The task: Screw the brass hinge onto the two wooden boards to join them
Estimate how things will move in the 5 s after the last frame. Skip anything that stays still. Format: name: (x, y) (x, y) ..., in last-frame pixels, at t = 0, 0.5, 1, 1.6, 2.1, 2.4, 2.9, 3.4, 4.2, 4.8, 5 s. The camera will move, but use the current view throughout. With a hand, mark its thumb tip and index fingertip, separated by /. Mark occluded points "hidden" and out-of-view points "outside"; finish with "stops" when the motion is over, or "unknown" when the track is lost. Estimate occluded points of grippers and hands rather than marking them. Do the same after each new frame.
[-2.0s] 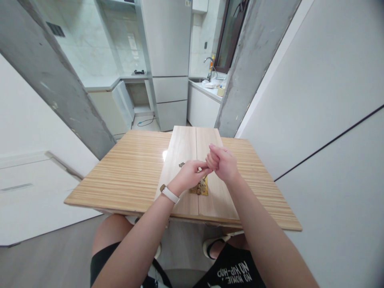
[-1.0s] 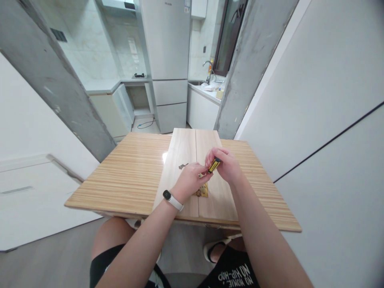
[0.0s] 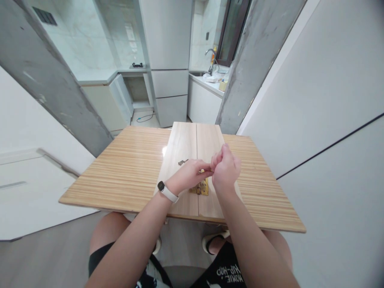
left hand: (211, 173)/(212, 177) (211, 174)/(210, 175) (212, 172)/(211, 176) (211, 173)/(213, 176) (214, 172)/(215, 174) (213, 172)/(214, 173) (209, 170)/(212, 169) (207, 172)/(211, 168) (215, 173)/(214, 176) (213, 169)/(214, 168) (211, 170)/(214, 169)
right hand: (226, 143)/(221, 163) (212, 148)/(211, 167) (208, 148)/(221, 165) (221, 142)/(220, 163) (222, 144)/(220, 162) (221, 149)/(219, 164) (214, 140)/(224, 160) (228, 142)/(222, 161) (208, 157)/(218, 173) (217, 140)/(226, 160) (217, 138)/(223, 159)

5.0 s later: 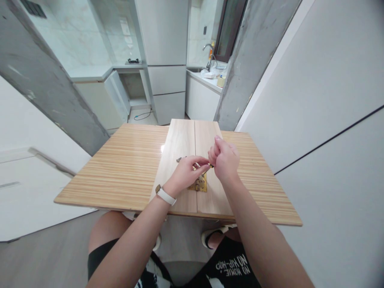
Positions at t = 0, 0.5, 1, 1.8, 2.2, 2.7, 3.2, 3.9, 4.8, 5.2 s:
yellow and black screwdriver: (212, 166) (215, 167) (211, 164) (208, 170) (210, 167) (210, 166) (214, 165) (211, 167) (211, 165) (236, 169)
left hand: (209, 167)/(212, 165) (211, 171)/(215, 168) (210, 168)/(208, 171) (209, 171)/(210, 171) (207, 168)/(210, 164) (206, 165)/(208, 163) (212, 172)/(211, 172) (212, 170)/(212, 171) (180, 160)/(182, 158) (177, 161)/(177, 159)
right hand: (215, 134)/(221, 155) (229, 140)/(223, 157) (212, 143)/(212, 161) (206, 155)/(222, 166) (211, 145)/(226, 160) (217, 136)/(222, 157) (223, 138)/(217, 160) (207, 141)/(220, 160) (212, 143)/(212, 161) (245, 143)/(239, 167)

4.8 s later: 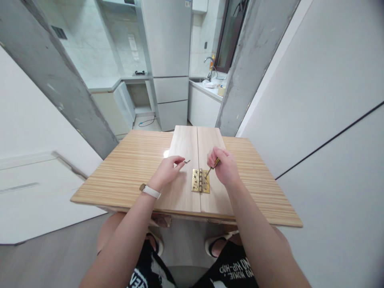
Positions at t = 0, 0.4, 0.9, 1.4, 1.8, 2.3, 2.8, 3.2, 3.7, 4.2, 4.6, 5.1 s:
yellow and black screwdriver: (214, 166) (235, 169) (252, 198) (247, 198) (243, 200) (238, 196) (216, 170) (205, 165) (201, 163) (196, 163) stops
small metal screw: hidden hidden (190, 161) (194, 175) (198, 177) (199, 176) (198, 176) (197, 177) stops
left hand: (185, 163)/(187, 161) (182, 164)/(182, 162) (189, 160)/(190, 162) (192, 177)/(195, 179) (195, 180)/(200, 178) (196, 181)/(203, 179) (197, 181)/(202, 176) (197, 182)/(202, 177) stops
right hand: (214, 147)/(214, 163) (242, 146)/(238, 167) (259, 179)/(253, 201) (253, 180)/(250, 202) (247, 182)/(246, 204) (241, 178)/(240, 200) (228, 147)/(219, 170) (209, 143)/(206, 164) (201, 142)/(205, 164) (198, 149)/(192, 156) (193, 153)/(194, 156) (199, 149)/(191, 152)

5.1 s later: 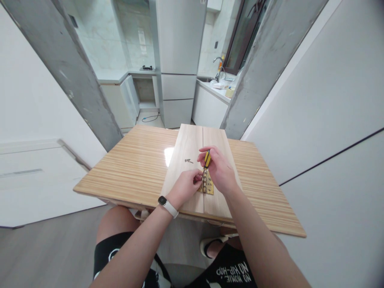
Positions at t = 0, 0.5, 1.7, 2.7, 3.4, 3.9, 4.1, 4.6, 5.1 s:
right hand: (210, 150)/(201, 152) (208, 150)/(204, 153) (208, 154)/(199, 157) (204, 152)/(204, 154) (203, 154)/(205, 154) (209, 150)/(199, 156) (205, 151)/(201, 156) (210, 151)/(199, 155) (201, 155)/(206, 156)

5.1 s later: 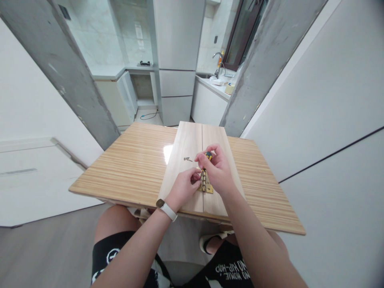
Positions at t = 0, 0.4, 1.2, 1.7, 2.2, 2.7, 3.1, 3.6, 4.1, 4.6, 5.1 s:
yellow and black screwdriver: (205, 163) (198, 167) (206, 164) (205, 163) (201, 167) stops
right hand: (201, 154)/(206, 154) (195, 159)/(193, 161) (207, 150)/(201, 156) (201, 152)/(201, 155) (196, 159)/(200, 160) (199, 156)/(194, 161) (196, 159)/(199, 159) (194, 160)/(197, 161) (198, 159)/(194, 163) (199, 159)/(199, 161) (198, 161)/(200, 162)

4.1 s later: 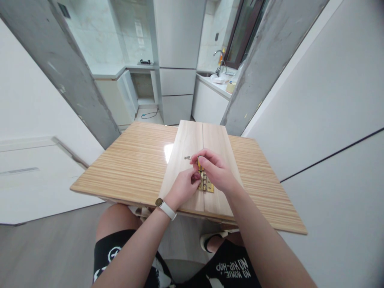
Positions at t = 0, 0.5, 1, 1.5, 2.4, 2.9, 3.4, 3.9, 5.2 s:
yellow and black screwdriver: (200, 167) (202, 167) (202, 166) (203, 167) (207, 164) (206, 164) (203, 171) stops
left hand: (200, 181)/(202, 179) (200, 180)/(202, 179) (196, 180)/(201, 179) (198, 175)/(200, 179) (196, 172)/(198, 164) (205, 171)/(208, 166) (206, 176)/(207, 170) stops
right hand: (199, 158)/(194, 162) (200, 158)/(200, 160) (199, 160)/(201, 161) (203, 157)/(196, 163) (200, 160)/(208, 163) (199, 159)/(207, 163) (209, 168)/(198, 165) (201, 169)/(209, 172) (204, 166)/(194, 164)

